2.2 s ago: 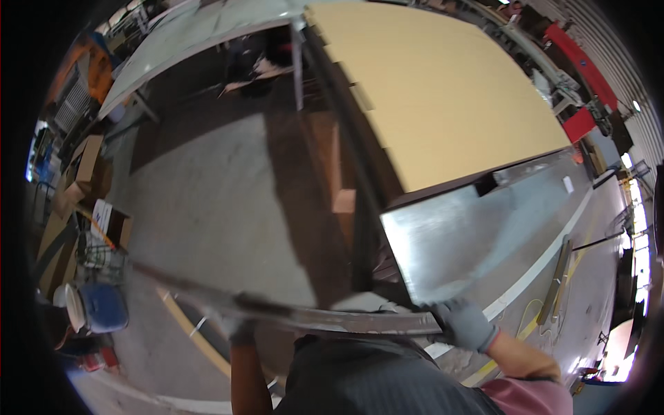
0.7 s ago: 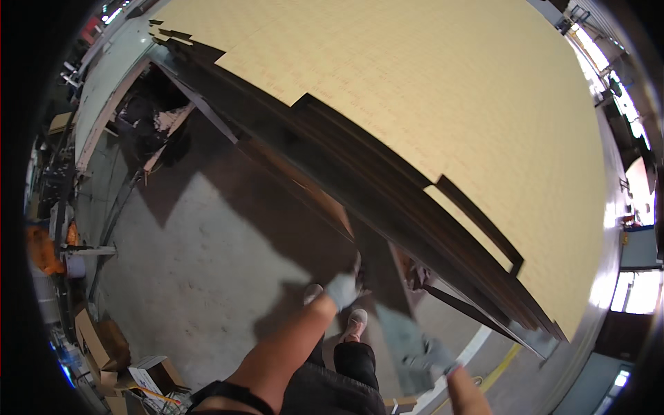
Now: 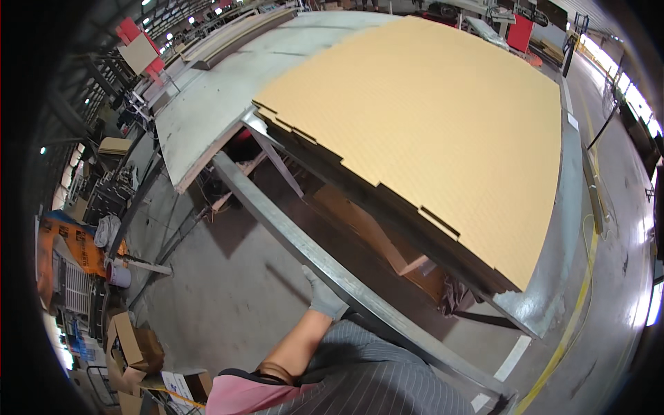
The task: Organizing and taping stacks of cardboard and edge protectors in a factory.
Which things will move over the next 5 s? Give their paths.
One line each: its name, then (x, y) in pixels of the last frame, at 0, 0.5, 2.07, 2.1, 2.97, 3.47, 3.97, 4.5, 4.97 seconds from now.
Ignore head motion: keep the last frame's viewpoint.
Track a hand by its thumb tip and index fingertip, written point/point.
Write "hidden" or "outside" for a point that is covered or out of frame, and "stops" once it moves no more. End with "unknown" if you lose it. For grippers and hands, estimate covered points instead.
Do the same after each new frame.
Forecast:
long gray metal square tube: (342, 282) (231, 163) (371, 125) (372, 124) (408, 79) (417, 71) (444, 72) (451, 79) (448, 83)
stack of tan cardboard strips: (436, 130) (436, 130) (431, 102) (432, 102) (453, 78) (454, 75) (466, 71) (469, 75) (464, 60)
left hand: (306, 265)/(337, 263) (273, 160)/(271, 174) (290, 77)/(288, 81) (289, 77)/(288, 80) (338, 47)/(337, 51) (347, 42)/(348, 44) (312, 35)/(314, 38) (326, 48)/(322, 45) (380, 25)/(375, 35)
right hand: (517, 397)/(507, 397) (392, 295)/(398, 288) (582, 254)/(576, 258) (581, 249)/(574, 252) (566, 138)/(563, 143) (566, 136)/(564, 140) (575, 157)/(574, 162) (587, 164)/(585, 168) (550, 92)/(544, 102)

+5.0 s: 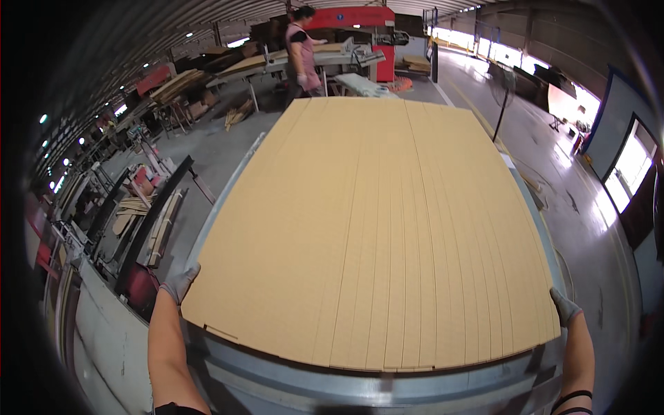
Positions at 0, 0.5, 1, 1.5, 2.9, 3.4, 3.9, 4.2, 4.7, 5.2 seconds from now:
long gray metal square tube: (368, 405) (368, 405) (368, 405) outside outside outside outside outside outside outside
stack of tan cardboard strips: (373, 207) (379, 211) (366, 231) (342, 291) (351, 301) (355, 282) (380, 248) (380, 260) (388, 259) (351, 257)
left hand: (196, 265)/(202, 274) (195, 256)/(203, 260) (201, 284)/(206, 289) (161, 332)/(162, 330) (156, 360)/(162, 357) (163, 351)/(172, 345) (143, 352)/(150, 347) (137, 328)/(145, 325) (131, 331)/(136, 329) (167, 271)/(183, 282)
right hand: (555, 290)/(539, 299) (566, 274)/(544, 286) (549, 312)/(535, 313) (578, 362)/(573, 359) (559, 366)/(554, 367) (567, 362)/(563, 363) (567, 377)/(564, 378) (569, 361)/(569, 359) (563, 367)/(567, 367) (574, 294)/(556, 298)

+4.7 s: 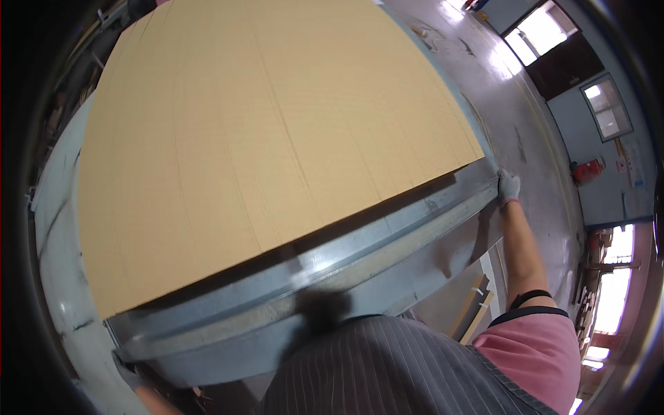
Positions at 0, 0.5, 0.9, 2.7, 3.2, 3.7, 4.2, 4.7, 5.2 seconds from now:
long gray metal square tube: (337, 282) (255, 286) (255, 286) (370, 283) (249, 322) (264, 370) outside outside outside
stack of tan cardboard strips: (259, 109) (223, 123) (233, 71) (251, 103) (217, 145) (233, 170) (297, 281) stops
left hand: (109, 350)/(111, 345) (75, 245)/(92, 246) (81, 220)/(94, 221) (109, 345)/(109, 341) (114, 356)/(120, 350) (133, 391)/(137, 384) outside outside outside
right hand: (497, 168)/(502, 170) (474, 81)/(455, 90) (445, 72)/(435, 79) (496, 179)/(502, 184) (510, 166)/(502, 167) (519, 207)/(512, 205) (546, 260)/(540, 256) (545, 312)/(540, 307) (533, 364)/(541, 358)

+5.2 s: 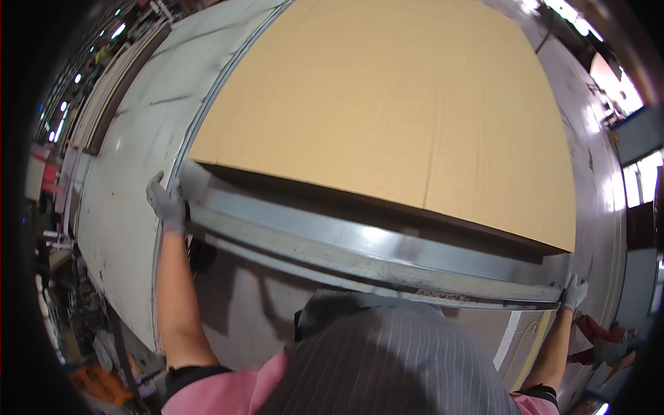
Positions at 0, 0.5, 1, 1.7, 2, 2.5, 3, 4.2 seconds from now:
long gray metal square tube: (368, 272) (440, 302) stops
stack of tan cardboard strips: (399, 99) (399, 99) (399, 99) (568, 188) (549, 174) (536, 172) (551, 178) (467, 105)
left hand: (177, 185)/(163, 181) (341, 250)/(338, 198) (497, 272)/(517, 246) (531, 254)/(553, 233) (552, 253)/(568, 233) (550, 254)/(567, 236) (530, 265)/(563, 238) (570, 260)/(586, 235)
right hand: (575, 279)/(582, 283) (569, 268)/(566, 263) (558, 258)/(551, 252) (549, 293)/(563, 279) (521, 262)/(520, 252) (519, 252)/(517, 236) (541, 311)/(551, 298) (547, 264)/(549, 254)

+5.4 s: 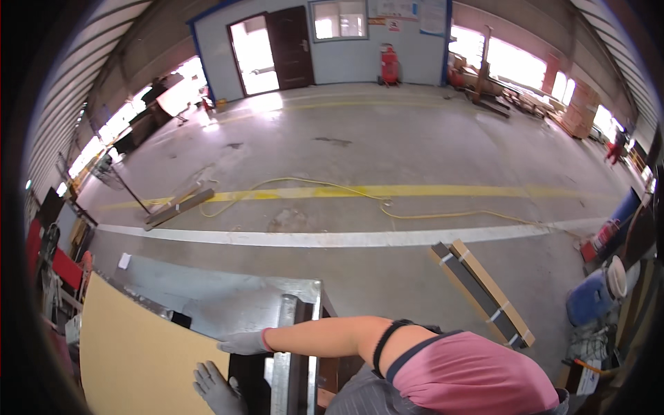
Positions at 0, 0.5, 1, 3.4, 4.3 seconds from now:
long gray metal square tube: (285, 384) (285, 384) (285, 384) outside outside
stack of tan cardboard strips: (140, 363) (140, 363) (159, 400) outside outside
left hand: (233, 379)/(205, 365) (214, 408)/(185, 397) unknown
right hand: (227, 346)/(222, 342) (221, 310)/(221, 313) (208, 293)/(213, 297) (337, 253)/(333, 253) (323, 238)/(323, 241)

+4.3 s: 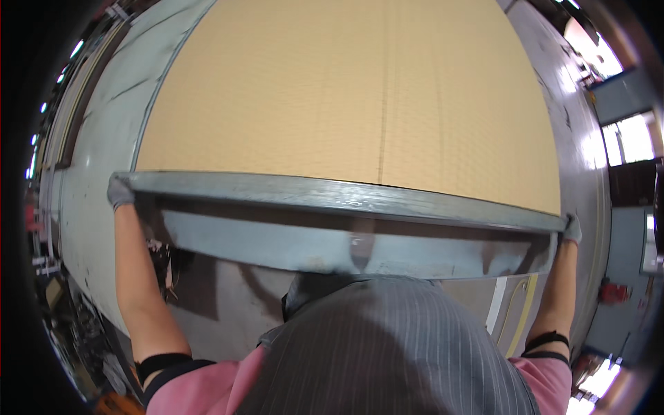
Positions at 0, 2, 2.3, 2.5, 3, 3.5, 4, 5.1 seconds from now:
long gray metal square tube: (353, 197) (353, 153) (374, 180) (385, 178) (405, 173) hidden hidden hidden
stack of tan cardboard strips: (358, 67) outside stops
left hand: (120, 175)/(118, 172) (129, 97)/(138, 98) (225, 90)/(245, 94) (332, 95)/(356, 100) (418, 123)/(421, 125) (456, 159)/(453, 158) (482, 57)/(478, 59) outside
right hand: (569, 213)/(565, 213) (548, 136)/(545, 140) (566, 175)/(563, 178) (546, 212)/(543, 214) (522, 136)/(521, 140) (575, 97)/(577, 102) (554, 4)/(554, 10) outside

